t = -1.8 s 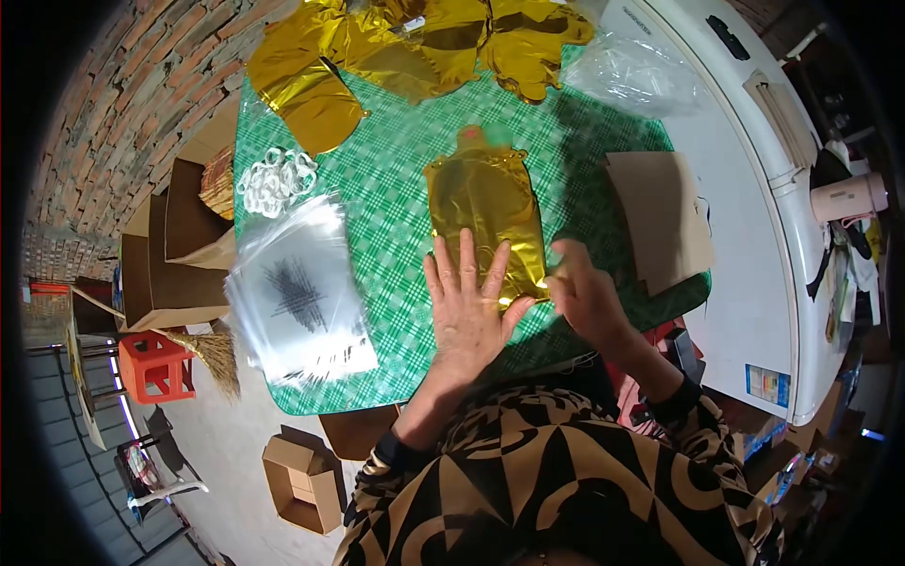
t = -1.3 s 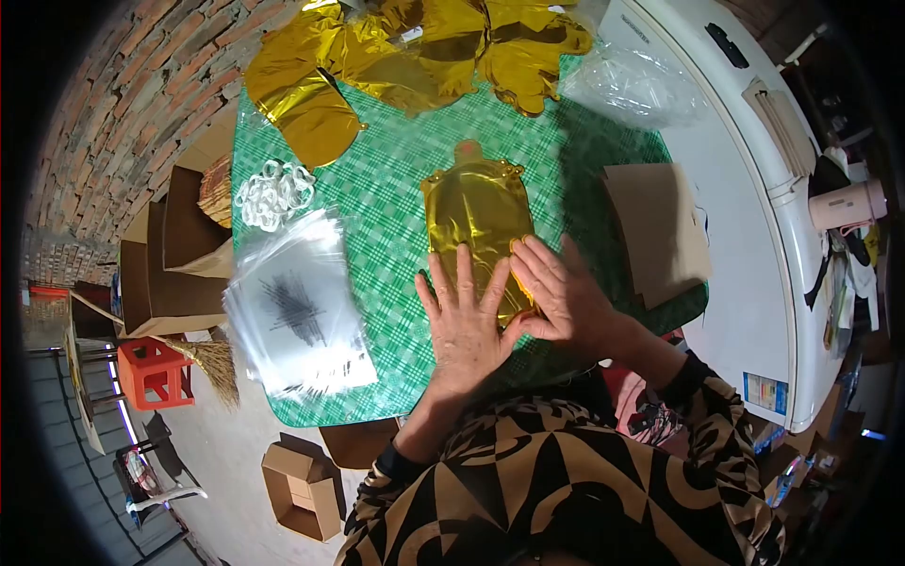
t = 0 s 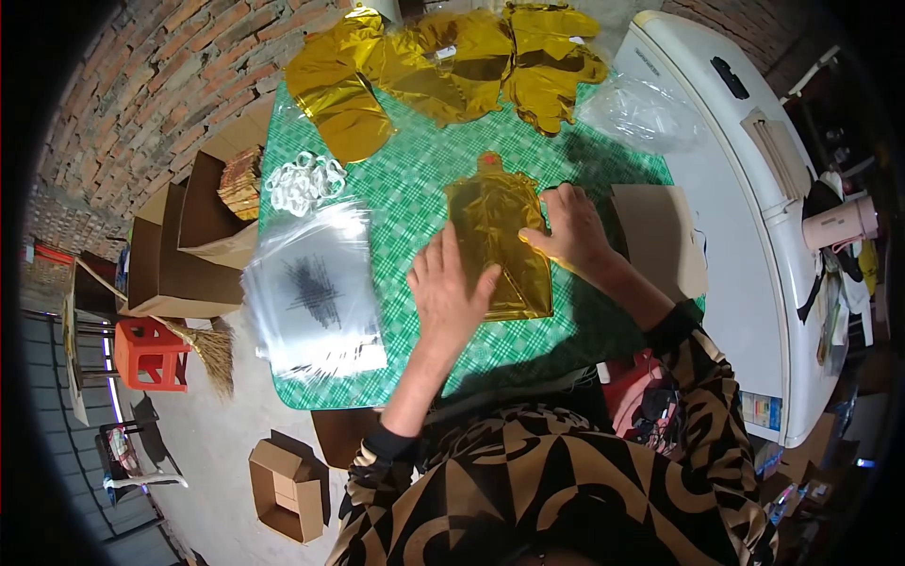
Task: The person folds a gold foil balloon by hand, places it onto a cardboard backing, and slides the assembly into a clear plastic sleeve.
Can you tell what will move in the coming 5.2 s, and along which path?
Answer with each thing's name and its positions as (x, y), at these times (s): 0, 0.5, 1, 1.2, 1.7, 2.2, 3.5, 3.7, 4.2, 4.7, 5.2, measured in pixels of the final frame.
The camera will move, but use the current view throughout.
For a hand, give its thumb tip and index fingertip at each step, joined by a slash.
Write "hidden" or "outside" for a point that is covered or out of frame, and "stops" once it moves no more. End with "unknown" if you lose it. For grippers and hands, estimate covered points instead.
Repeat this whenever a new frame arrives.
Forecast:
gold foil balloon: (499, 246) (500, 249) (498, 244) (497, 244) (496, 252) (499, 226) (515, 330) (513, 319) (510, 302) stops
left hand: (493, 271)/(446, 224) (479, 234)/(453, 224) (483, 227)/(479, 222) (480, 227)/(471, 220) (483, 243)/(460, 230) (489, 228)/(486, 224) (489, 381)/(501, 360) (493, 383)/(495, 359) (491, 368)/(478, 341) (479, 362)/(473, 342) (472, 366)/(474, 341)
right hand: (527, 234)/(545, 202) (518, 235)/(540, 213) (520, 232)/(543, 202) (523, 239)/(542, 214) (522, 244)/(537, 224) (524, 234)/(525, 215) (556, 366)/(550, 356) (555, 359)/(553, 350) (553, 328)/(559, 328) (553, 325)/(553, 318) (553, 339)/(548, 322)

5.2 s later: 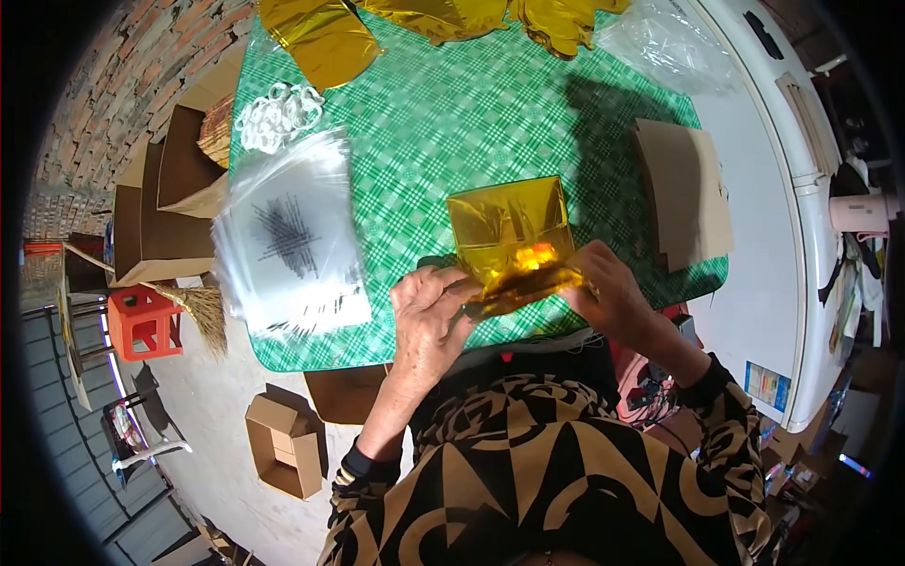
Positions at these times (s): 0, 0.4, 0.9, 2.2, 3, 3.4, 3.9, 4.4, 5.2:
gold foil balloon: (513, 245) (517, 268) (517, 271) (516, 241) (515, 235) (513, 229) stops
left hand: (470, 320)/(473, 290) (463, 321)/(485, 284) (459, 317)/(461, 278) (469, 302)/(477, 278) (476, 301)/(476, 279) (480, 285)/(468, 278) (492, 282)/(471, 250) (549, 297)/(535, 219) (540, 282)/(530, 217)
right hand: (566, 291)/(563, 271) (572, 299)/(565, 281) (570, 298)/(559, 285) (577, 294)/(566, 272) (580, 272)/(572, 260) (569, 255)/(574, 256) (558, 248)/(568, 247) (558, 246)/(566, 244) (558, 257)/(579, 249)

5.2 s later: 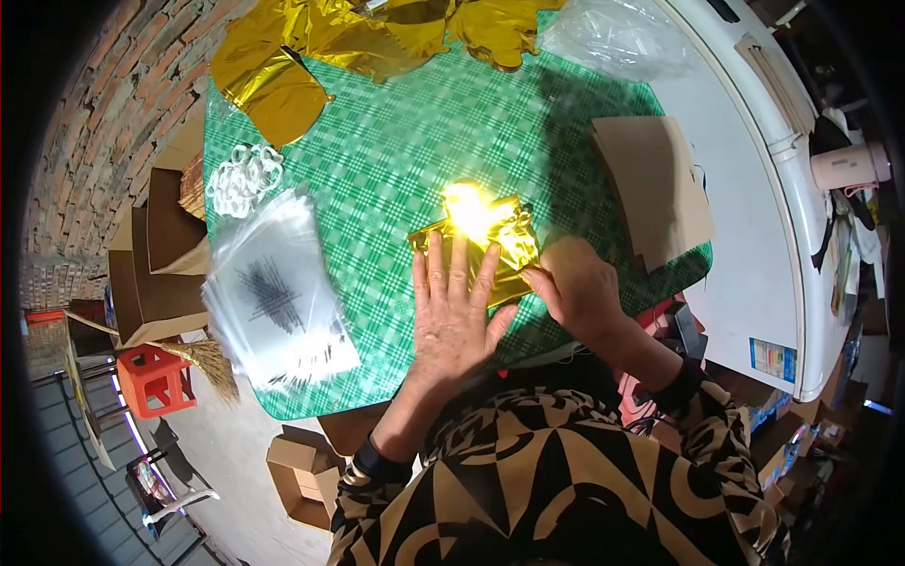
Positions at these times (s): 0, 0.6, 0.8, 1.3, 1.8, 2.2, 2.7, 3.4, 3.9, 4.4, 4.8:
left hand: (514, 306)/(493, 245) (498, 302)/(487, 243) (499, 301)/(487, 243) (502, 303)/(491, 249) (505, 303)/(497, 251) (507, 304)/(496, 257) (511, 305)/(498, 253) (512, 305)/(496, 253) (505, 305)/(488, 253) (478, 291)/(443, 234) (457, 237)/(437, 215)
right hand: (528, 279)/(548, 268) (508, 329)/(515, 252) (516, 327)/(522, 249) (502, 253)/(483, 217) (487, 239)/(467, 204) (481, 236)/(464, 208) (480, 238)/(472, 227) (474, 228)/(474, 218) (475, 304)/(466, 239) (470, 294)/(475, 225) (468, 293)/(472, 227)

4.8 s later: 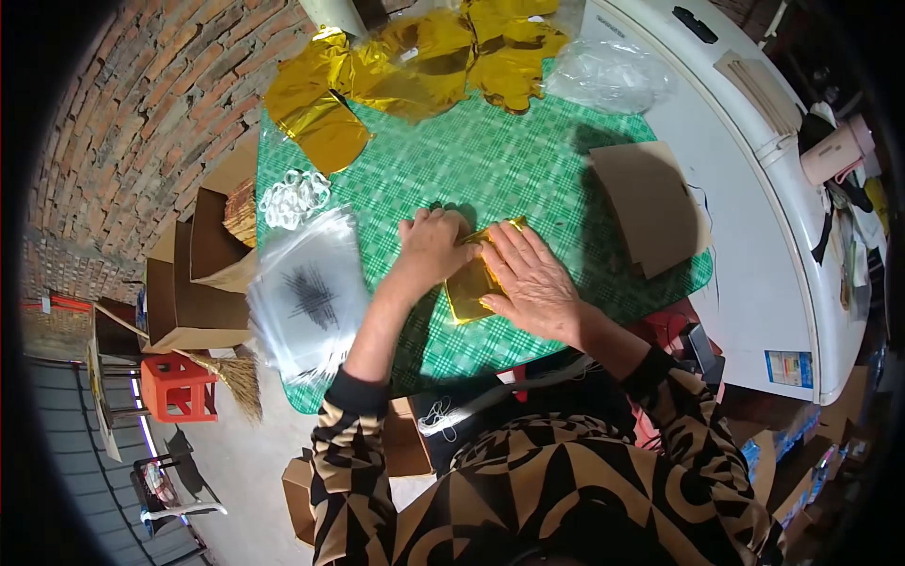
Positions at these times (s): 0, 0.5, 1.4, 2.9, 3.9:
gold foil balloon: (485, 272) (489, 272) (453, 331) (321, 383) (501, 247)
cardboard backing card: (649, 207) (649, 207) (640, 197) (496, 259) (496, 259)
left hand: (476, 250)/(460, 234) (482, 262)/(467, 242) (424, 340)/(401, 339) (310, 409)/(301, 404) (488, 295)/(493, 283)
right hand: (485, 298)/(488, 241) (504, 279)/(516, 213) (627, 235)/(632, 230) (339, 164)/(341, 162) (564, 227)/(558, 221)

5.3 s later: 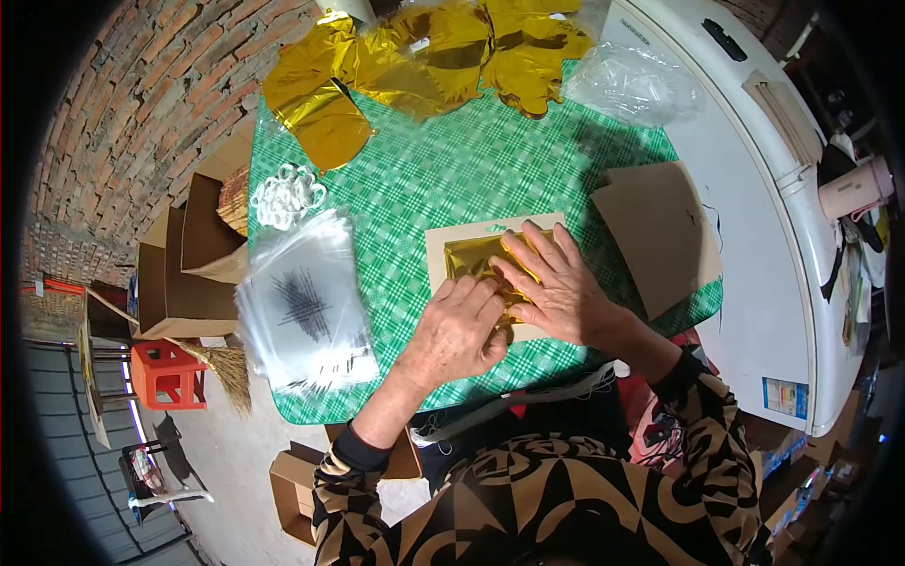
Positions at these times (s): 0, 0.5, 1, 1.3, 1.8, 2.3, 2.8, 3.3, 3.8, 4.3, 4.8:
gold foil balloon: (502, 277) (499, 280) (501, 279) (510, 280) (489, 311) (483, 322) (485, 317) (496, 347) (509, 370) (514, 354) (533, 333)
cardboard backing card: (501, 280) (501, 280) (500, 279) (507, 282) (486, 314) (483, 324) (485, 319) (492, 347) (505, 372) (512, 355) (531, 332)
clear plastic sleeve: (307, 303) (307, 303) (307, 303) (307, 303) (307, 303) (307, 303) (307, 303) (307, 303) (307, 303) (303, 305) (272, 293)
left hand: (493, 327)/(500, 304) (528, 281)/(485, 226) (506, 278)/(478, 228) (504, 275)/(475, 228) (492, 311)/(443, 277) (386, 307)/(364, 260) (502, 291)/(506, 250) (509, 326)/(512, 282) (524, 361)/(520, 312) (319, 320)/(297, 309) (247, 310)/(243, 296)
right hand: (513, 307)/(503, 262) (514, 304)/(499, 257) (520, 311)/(512, 252) (547, 285)/(551, 228) (540, 360)/(528, 307) (559, 405)/(545, 393) (542, 417)/(527, 398) (536, 418)/(515, 404) (519, 412)/(507, 400) (534, 404)/(526, 380) (556, 395)/(544, 364)

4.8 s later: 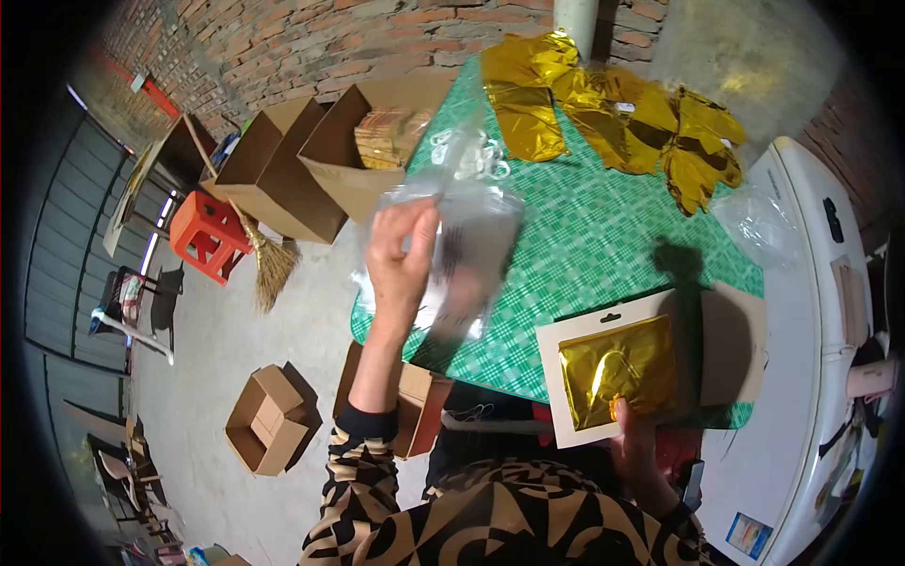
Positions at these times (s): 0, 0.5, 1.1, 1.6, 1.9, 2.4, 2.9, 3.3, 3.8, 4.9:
gold foil balloon: (618, 372) (702, 370) (745, 365) (714, 372) (718, 377) (695, 389) (656, 404) (652, 401) (641, 401) (644, 399)
cardboard backing card: (617, 371) (700, 368) (740, 364) (714, 370) (718, 376) (697, 388) (656, 404) (650, 400) (638, 403) (641, 399)
clear plastic sleeve: (452, 219) (601, 251) (656, 271) (615, 270) (624, 258) (621, 261) (619, 260) (620, 260) (617, 265) (606, 270)
left hand: (431, 217)/(429, 203) (575, 228)/(572, 247) (626, 275)/(633, 264) (585, 325)/(601, 308) (648, 337)/(662, 311) (615, 338)/(622, 317) (607, 334)/(614, 321) (606, 330)/(615, 321) (599, 336)/(605, 329) (593, 355)/(596, 343)
right hand: (606, 432)/(614, 401) (681, 426)/(689, 397) (711, 412)/(724, 390) (709, 401)/(710, 382) (713, 407)/(718, 387) (675, 437)/(692, 412) (656, 445)/(651, 430) (663, 426)/(648, 411) (656, 422)/(642, 414) (657, 420)/(642, 405)

